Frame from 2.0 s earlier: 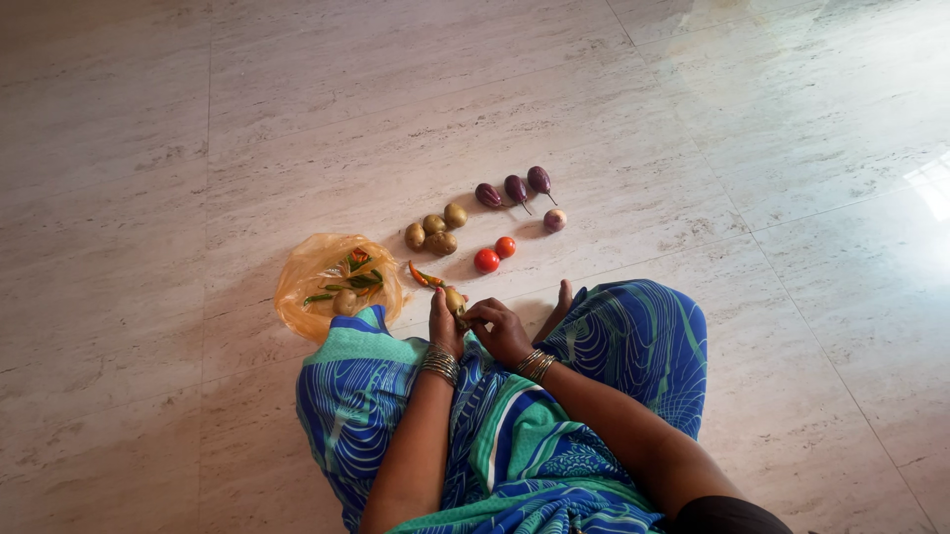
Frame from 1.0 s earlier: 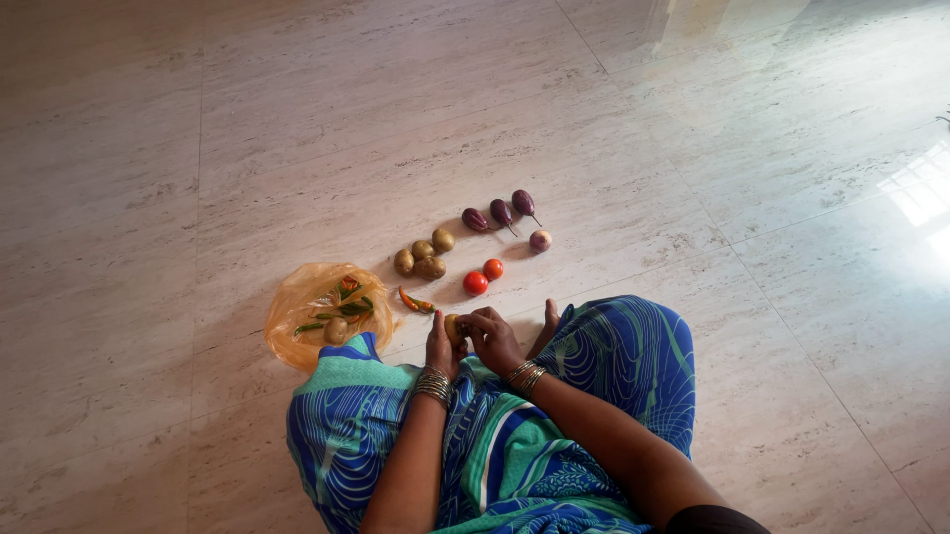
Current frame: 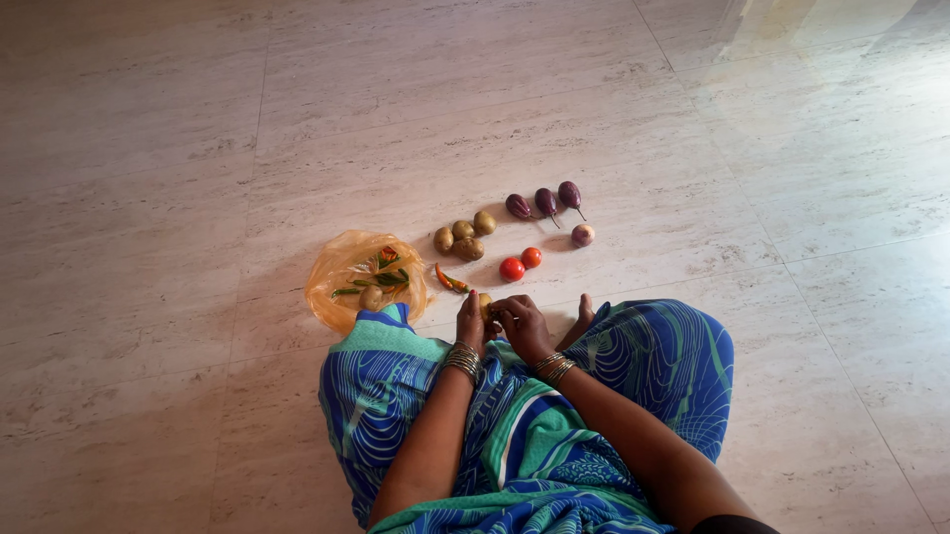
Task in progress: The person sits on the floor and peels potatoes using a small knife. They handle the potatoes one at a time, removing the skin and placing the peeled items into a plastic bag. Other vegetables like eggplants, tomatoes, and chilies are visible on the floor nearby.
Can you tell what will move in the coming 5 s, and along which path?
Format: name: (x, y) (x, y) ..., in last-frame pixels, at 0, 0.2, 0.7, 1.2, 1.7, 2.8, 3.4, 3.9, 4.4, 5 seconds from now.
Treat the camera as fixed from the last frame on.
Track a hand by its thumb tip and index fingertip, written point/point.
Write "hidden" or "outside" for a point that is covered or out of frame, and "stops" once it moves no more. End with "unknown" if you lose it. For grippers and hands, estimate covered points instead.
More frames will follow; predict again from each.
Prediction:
small brown potato: (485, 306) (485, 304) (496, 307) (483, 301) (498, 298) (485, 293) (501, 310) (487, 298) (506, 310) (488, 298)
left hand: (473, 290)/(488, 298) (473, 292)/(488, 299) (484, 291)/(497, 294) (473, 293)/(485, 291) (496, 300)/(495, 285) (491, 298)/(474, 287) (512, 325)/(507, 295) (498, 303)/(484, 285) (518, 325)/(501, 290) (502, 303)/(485, 288)
right hand: (503, 313)/(495, 305) (497, 319)/(488, 310) (513, 307)/(506, 295) (498, 326)/(484, 311) (521, 304)/(510, 290) (511, 301)/(508, 291) (515, 307)/(506, 298) (515, 303)/(506, 296) (523, 300)/(514, 295) (517, 306)/(507, 297)

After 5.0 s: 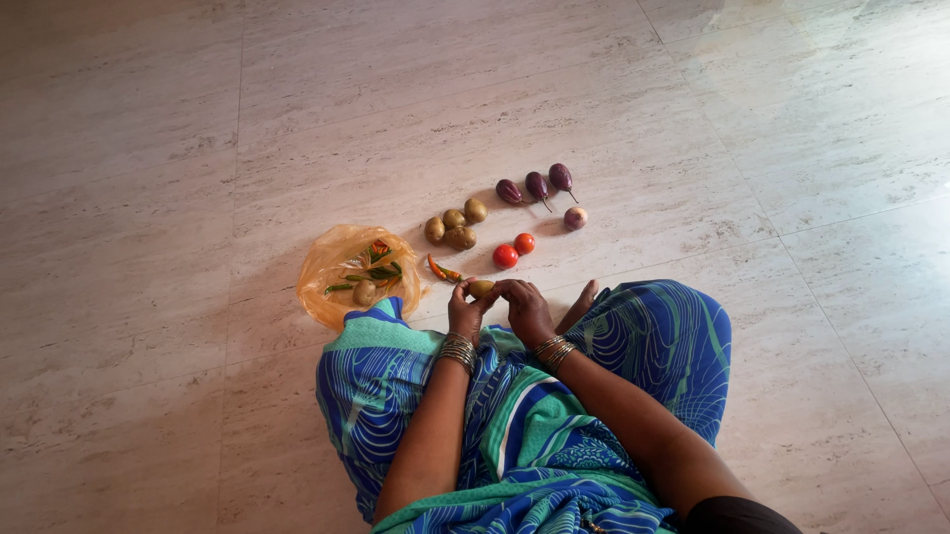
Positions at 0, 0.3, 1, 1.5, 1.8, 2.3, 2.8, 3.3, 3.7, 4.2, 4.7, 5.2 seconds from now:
left hand: (496, 293)/(478, 279) (510, 310)/(488, 282) (484, 287)/(475, 280) (497, 295)/(489, 278) (482, 288)/(475, 276) (488, 291)/(492, 283) (474, 285)/(472, 273) (475, 286)/(479, 278) (466, 286)/(459, 274) (482, 288)/(481, 278) (466, 284)/(460, 275) (481, 285)/(489, 287)
right hand: (510, 295)/(500, 287) (512, 296)/(503, 289) (499, 298)/(497, 289) (513, 290)/(508, 279) (501, 296)/(497, 280) (509, 289)/(504, 279) (493, 301)/(483, 285) (499, 294)/(492, 278) (492, 301)/(480, 285) (507, 291)/(497, 277) (495, 308)/(481, 294) (509, 297)/(497, 286)

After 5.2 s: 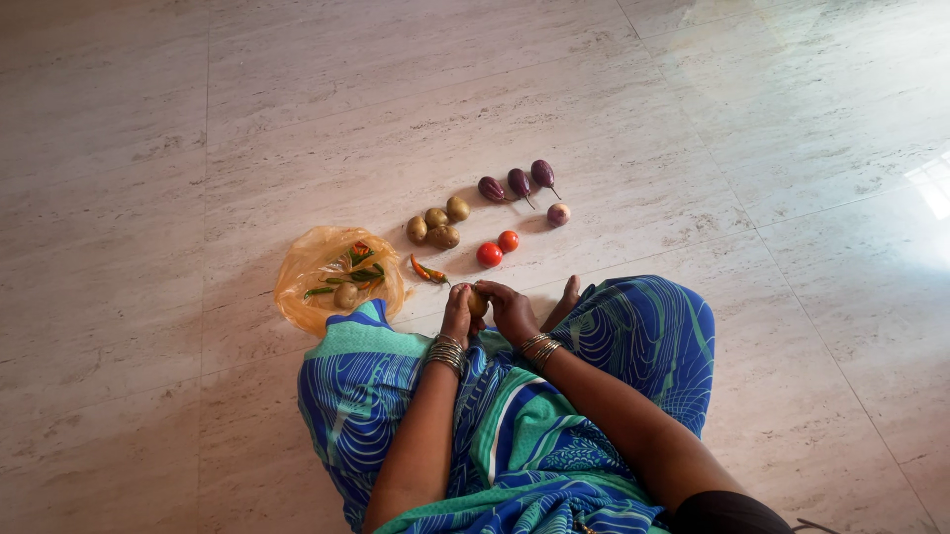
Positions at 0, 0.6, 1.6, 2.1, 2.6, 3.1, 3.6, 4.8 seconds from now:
small brown potato: (477, 301) (462, 295) (480, 302) (461, 294) (480, 301) (463, 286) stops
left hand: (466, 284)/(473, 286) (452, 283)/(457, 279) (494, 310)/(478, 279) (474, 296)/(460, 276) (491, 310)/(481, 281) (472, 290)/(459, 269) stops

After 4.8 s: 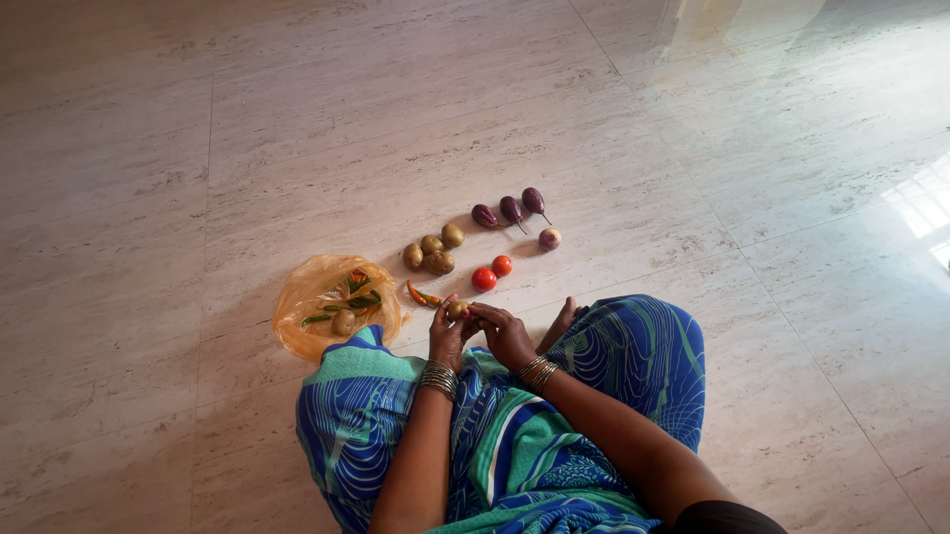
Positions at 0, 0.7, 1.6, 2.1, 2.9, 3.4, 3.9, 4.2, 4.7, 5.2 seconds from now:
small brown potato: (457, 310) (472, 317) (480, 320) (472, 316) (465, 317) (471, 315) (464, 315) (474, 318) (464, 314) (464, 310)
left hand: (465, 310)/(456, 295) (477, 317)/(472, 298) (488, 323)/(473, 297) (475, 319)/(464, 296) (475, 321)/(460, 296) (479, 316)/(470, 294) (475, 318)/(463, 298) (483, 323)/(476, 302) (471, 316)/(459, 301) (471, 315)/(456, 299)
right hand: (482, 321)/(474, 305) (496, 315)/(484, 304) (498, 310)/(485, 305) (491, 316)/(481, 304) (486, 322)/(472, 309) (493, 311)/(484, 302) (489, 318)/(479, 308) (495, 314)/(488, 303) (487, 320)/(481, 312) (488, 319)/(486, 310)

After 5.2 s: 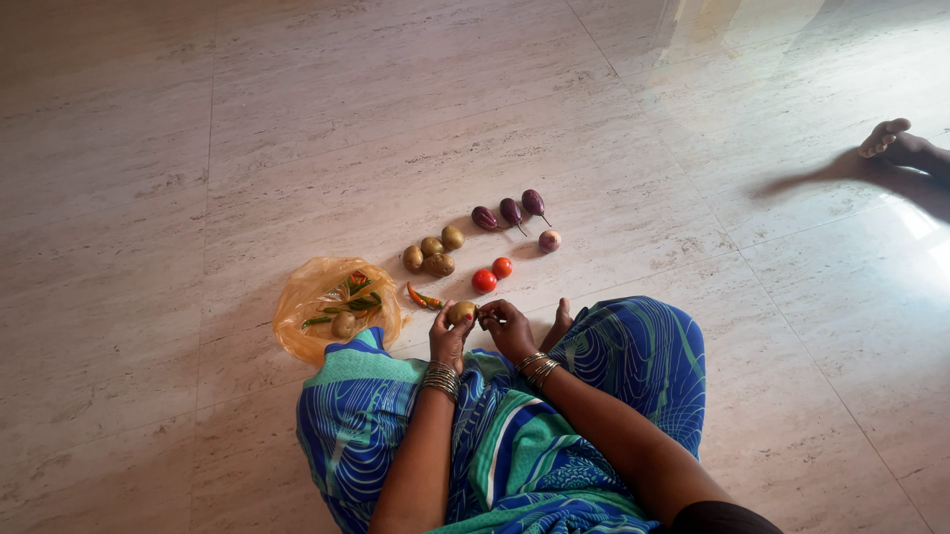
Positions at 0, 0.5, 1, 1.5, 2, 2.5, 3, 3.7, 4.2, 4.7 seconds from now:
small brown potato: (462, 311) (471, 318) (460, 317) (481, 323) (460, 314) (477, 321) (462, 311) (476, 319) (461, 315) (478, 325)
left hand: (470, 316)/(454, 300) (479, 320)/(472, 309) (474, 318)/(462, 309) (488, 329)/(484, 313) (470, 317)/(456, 304) (483, 326)/(474, 311) (471, 318)/(458, 303) (479, 327)/(471, 303) (472, 320)/(456, 301) (487, 333)/(476, 310)

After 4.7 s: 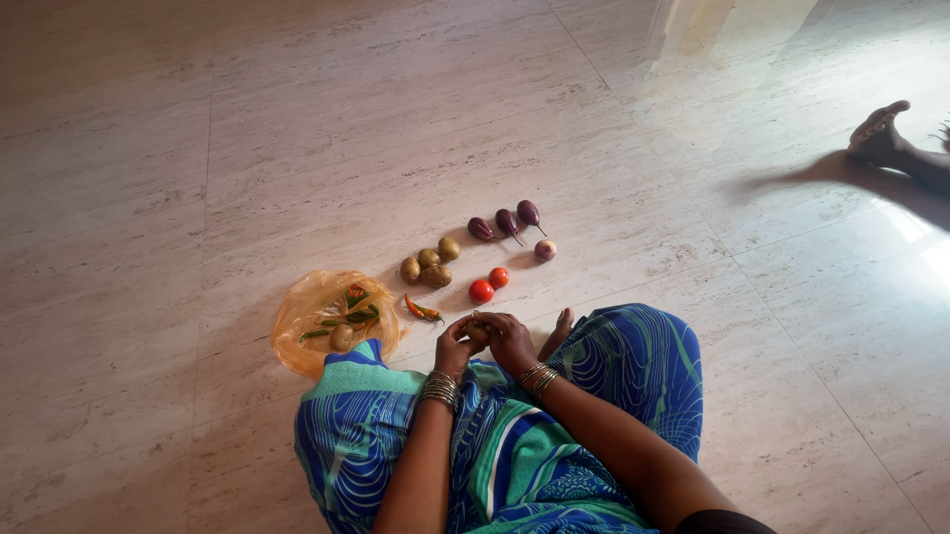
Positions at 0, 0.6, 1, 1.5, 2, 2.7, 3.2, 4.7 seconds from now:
small brown potato: (477, 331) (459, 323) (471, 328) (475, 335) (462, 325) (461, 330) (465, 322) (479, 337)
left hand: (487, 339)/(475, 317) (469, 328)/(453, 312) (480, 337)/(470, 315) (490, 341)/(473, 310) (476, 330)/(462, 312) (478, 336)/(463, 314) (469, 324)/(460, 318) (487, 345)/(477, 322)

